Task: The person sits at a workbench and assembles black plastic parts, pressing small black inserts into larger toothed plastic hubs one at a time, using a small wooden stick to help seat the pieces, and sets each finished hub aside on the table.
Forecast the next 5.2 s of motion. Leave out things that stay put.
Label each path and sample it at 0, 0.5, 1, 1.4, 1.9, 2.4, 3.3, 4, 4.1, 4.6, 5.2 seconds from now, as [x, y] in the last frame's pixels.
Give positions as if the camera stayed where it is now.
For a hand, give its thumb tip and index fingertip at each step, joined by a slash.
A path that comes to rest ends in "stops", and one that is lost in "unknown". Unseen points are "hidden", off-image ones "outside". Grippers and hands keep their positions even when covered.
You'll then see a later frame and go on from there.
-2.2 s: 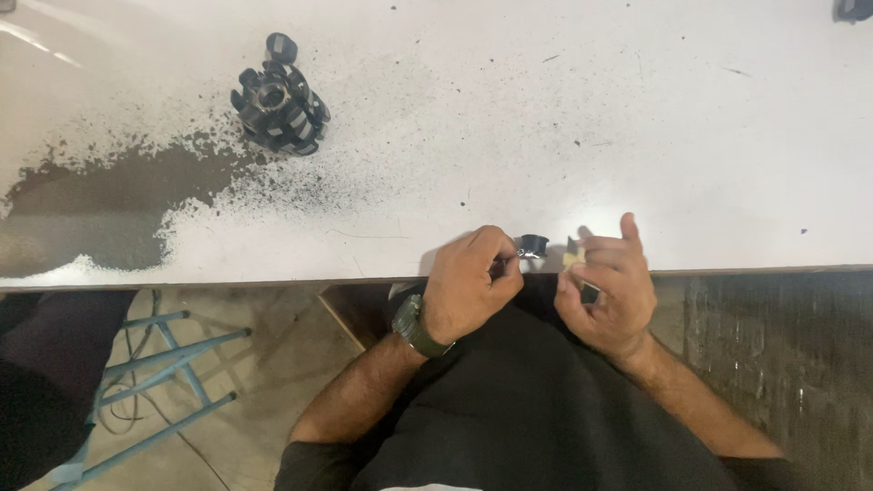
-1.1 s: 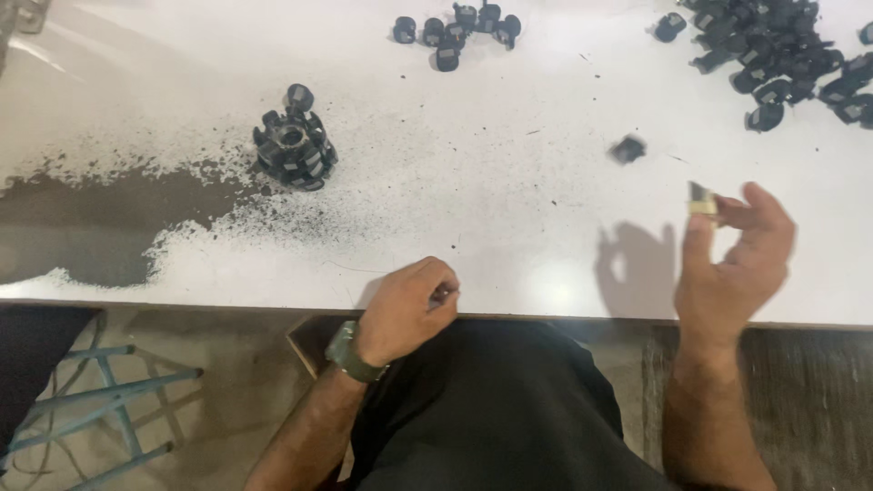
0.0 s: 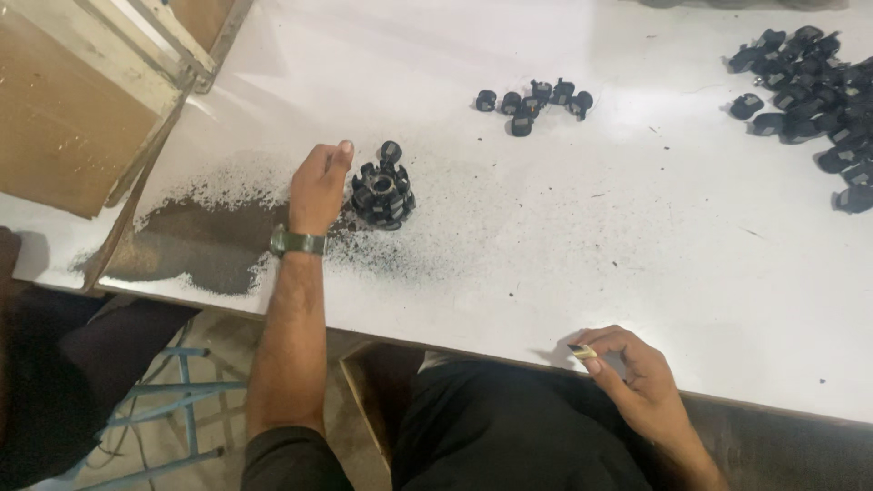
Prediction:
small blade tool with pale handle: [582, 352] [595, 333] [614, 332] [616, 327] [638, 319] [652, 319] [594, 322] [593, 321] [596, 322] [588, 323] [597, 313]
small black plastic insert: [390, 151] [478, 121] [508, 121] stops
black toothed hub: [381, 188] [381, 188] [418, 166] [466, 218] [467, 216] [569, 304] [565, 297] [567, 299] [568, 300] [563, 299] [564, 306]
left hand: [348, 143]/[345, 160] [482, 131]/[469, 109] [369, 149]/[389, 150] [463, 271]/[416, 186] [467, 258]/[437, 169] [585, 356]/[566, 264] [561, 307]/[560, 293] [562, 306]/[557, 298] [561, 306]/[558, 298] [554, 304]/[553, 299] [555, 295]/[557, 278]
right hand: [592, 360]/[586, 355] [599, 337]/[596, 336] [620, 336]/[617, 333] [625, 336]/[624, 333] [646, 330]/[656, 313] [648, 332]/[668, 314] [584, 323]/[593, 308] [585, 318]/[591, 307] [585, 320]/[593, 309] [579, 318]/[582, 308] [589, 310]/[598, 302]

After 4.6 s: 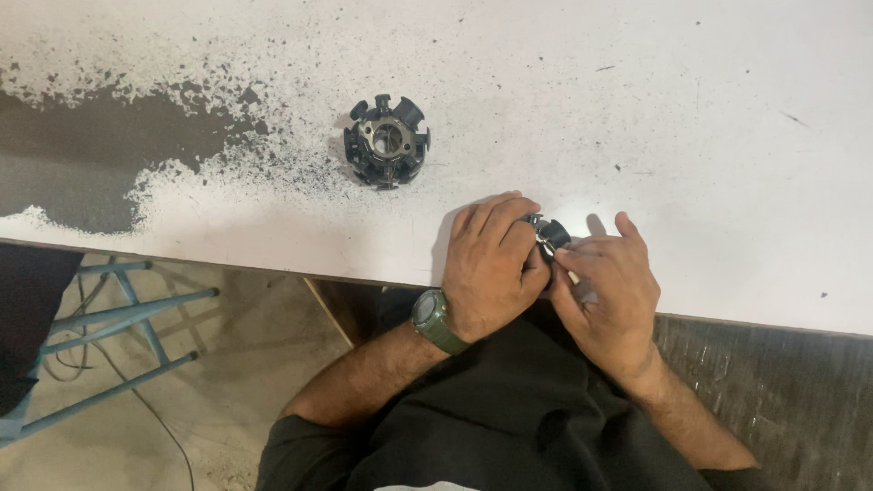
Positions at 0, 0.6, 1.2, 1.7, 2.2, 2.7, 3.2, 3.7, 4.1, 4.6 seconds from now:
small blade tool with pale handle: [567, 271] [579, 261] [577, 287] [567, 282] [563, 282] [655, 237] [643, 252] [591, 275] [589, 270] [585, 278]
black toothed hub: [540, 245] [536, 257] [539, 268] [535, 267] [538, 265] [637, 211] [696, 182] stops
black toothed hub: [386, 140] [386, 140] [386, 140] [386, 140] [386, 140] [386, 140] [499, 231] [537, 261] [536, 261] [515, 272]
left hand: [528, 248]/[527, 242] [531, 242]/[534, 222] [532, 255]/[536, 237] [517, 262]/[519, 250] [518, 269]/[521, 253] [410, 205]/[377, 166] [518, 285]/[495, 184] [559, 288]/[534, 256] [532, 269]/[530, 253] [484, 295]/[483, 283]
right hand: [557, 264]/[563, 256] [570, 256]/[582, 250] [562, 278]/[572, 272] [550, 275]/[564, 269] [550, 273]/[558, 267] [642, 243]/[660, 236] [640, 259]/[665, 250] [591, 277]/[607, 270] [577, 271]/[591, 259] [570, 273]/[580, 263]

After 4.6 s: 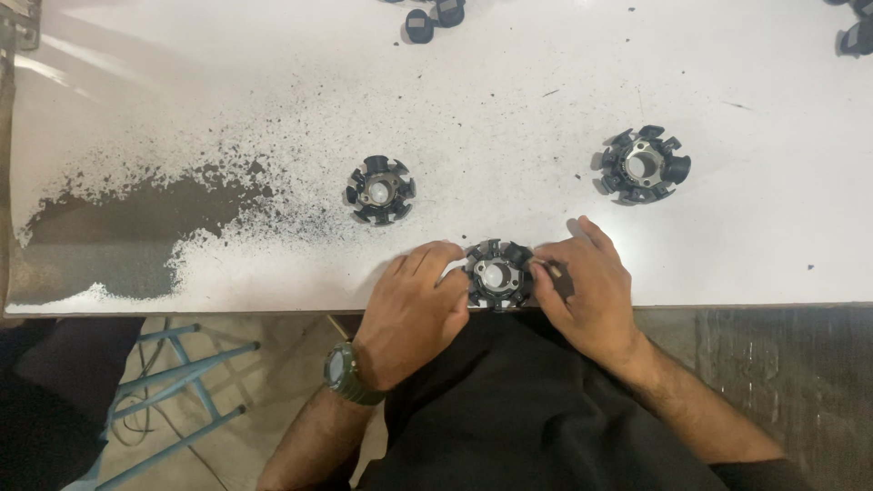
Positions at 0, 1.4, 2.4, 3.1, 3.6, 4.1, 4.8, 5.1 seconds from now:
small blade tool with pale handle: [550, 267] [536, 290] [538, 287] [527, 292] [535, 283] [539, 285] [539, 284] [540, 293]
black toothed hub: [496, 274] [501, 278] [506, 272] [502, 268] [494, 286] [501, 286] [500, 291] [507, 295]
left hand: [463, 296]/[459, 285] [500, 285]/[494, 270] [501, 277]/[492, 276] [490, 275]/[486, 273] [482, 282]/[468, 270] [498, 280]/[484, 264] [480, 283]/[482, 271] [491, 279]/[493, 265]
right hand: [537, 265]/[542, 254] [527, 290]/[532, 277] [529, 288]/[531, 274] [521, 285]/[517, 280] [527, 279]/[533, 271] [527, 282]/[532, 272] stops

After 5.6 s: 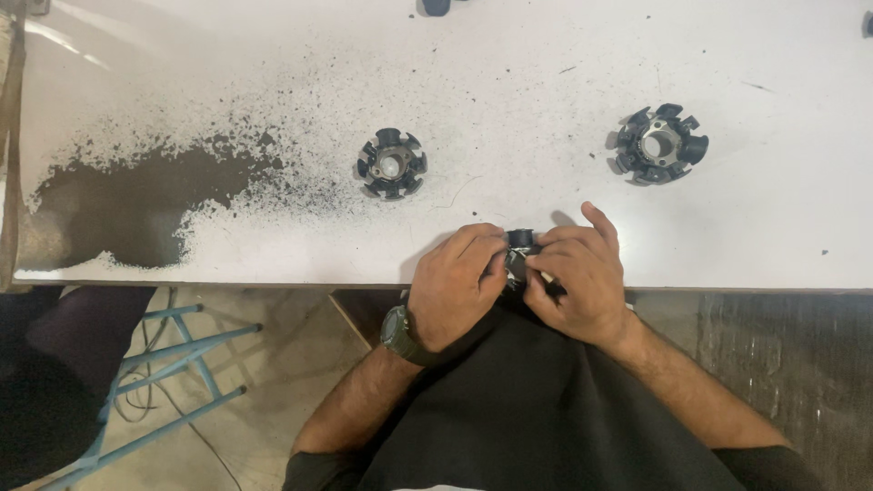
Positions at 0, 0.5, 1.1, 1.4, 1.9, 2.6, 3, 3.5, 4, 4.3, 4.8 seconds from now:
small blade tool with pale handle: [543, 276] [541, 281] [536, 283] [571, 254] [625, 209] [602, 229] [556, 237] [547, 247] stops
black toothed hub: [518, 259] [517, 260] [517, 260] [517, 260] [605, 206] [659, 167] stops
black toothed hub: [391, 164] [391, 164] [391, 164] [391, 164] [391, 164] [509, 232] [521, 231] [509, 230] stops
left hand: [500, 256]/[501, 241] [496, 268]/[497, 255] [493, 271]/[494, 255] [493, 270]/[493, 254] [361, 206]/[338, 187] [512, 271]/[496, 169] [524, 241]/[513, 222] [505, 236]/[502, 222] [509, 237]/[505, 227] [510, 229]/[502, 223] [507, 234]/[496, 225]
right hand: [533, 271]/[533, 263] [530, 274]/[531, 268] [526, 275]/[525, 271] [525, 275]/[524, 270] [610, 211]/[619, 199] [608, 240]/[625, 230] [553, 241]/[562, 228] [538, 248]/[542, 232] stops

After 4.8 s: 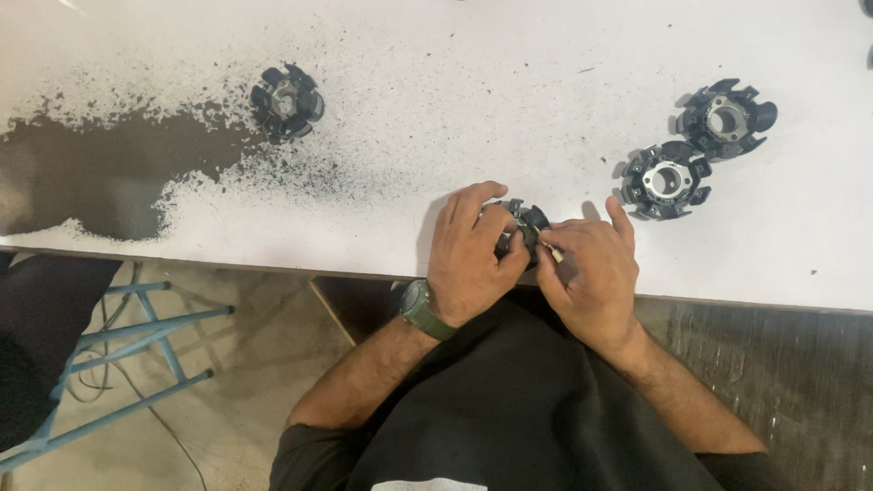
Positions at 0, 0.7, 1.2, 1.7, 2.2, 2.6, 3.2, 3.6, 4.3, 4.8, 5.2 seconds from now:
small blade tool with pale handle: [551, 248] [547, 248] [559, 251] [549, 253] [571, 241] [561, 246] [563, 250] stops
black toothed hub: [520, 232] [517, 234] [526, 233] [524, 233] [516, 245] [524, 245] [527, 248] stops
left hand: [515, 238]/[506, 228] [515, 244]/[514, 232] [518, 236]/[511, 228] [514, 237]/[509, 229] [482, 227]/[469, 217] [516, 239]/[508, 223] [518, 243]/[510, 224] [520, 248]/[512, 224] [522, 239]/[524, 218] [514, 229]/[512, 215] [512, 231]/[512, 217]
right hand: [543, 250]/[548, 237] [541, 250]/[545, 236] [549, 251]/[557, 240] [540, 250]/[541, 240] [564, 244]/[575, 233] [552, 246]/[559, 236] stops

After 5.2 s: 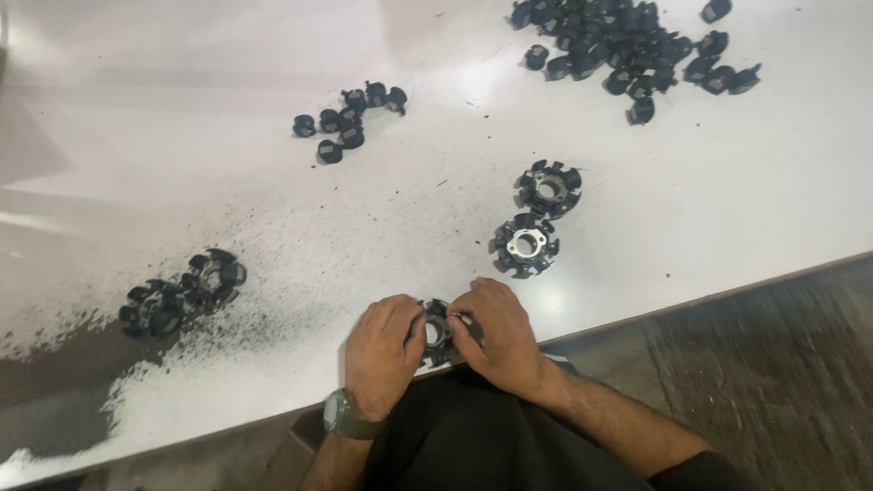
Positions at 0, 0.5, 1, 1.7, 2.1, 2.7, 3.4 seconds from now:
small blade tool with pale handle: [464, 319] [454, 324] [461, 322] [471, 305] [474, 326] [471, 326] [455, 297]
black toothed hub: [434, 333] [425, 335] [432, 330] [446, 321] [448, 323] [452, 316] [444, 306]
left hand: [420, 320]/[415, 308] [407, 328]/[404, 314] [409, 329]/[406, 313] [438, 324]/[436, 309] [435, 315]/[430, 304] [439, 319]/[431, 307] [447, 328]/[408, 279]
right hand: [451, 321]/[454, 312] [445, 326]/[448, 314] [448, 323]/[452, 311] [461, 308]/[462, 295] [463, 326]/[462, 315] [461, 324]/[458, 314] [449, 305]/[449, 277]

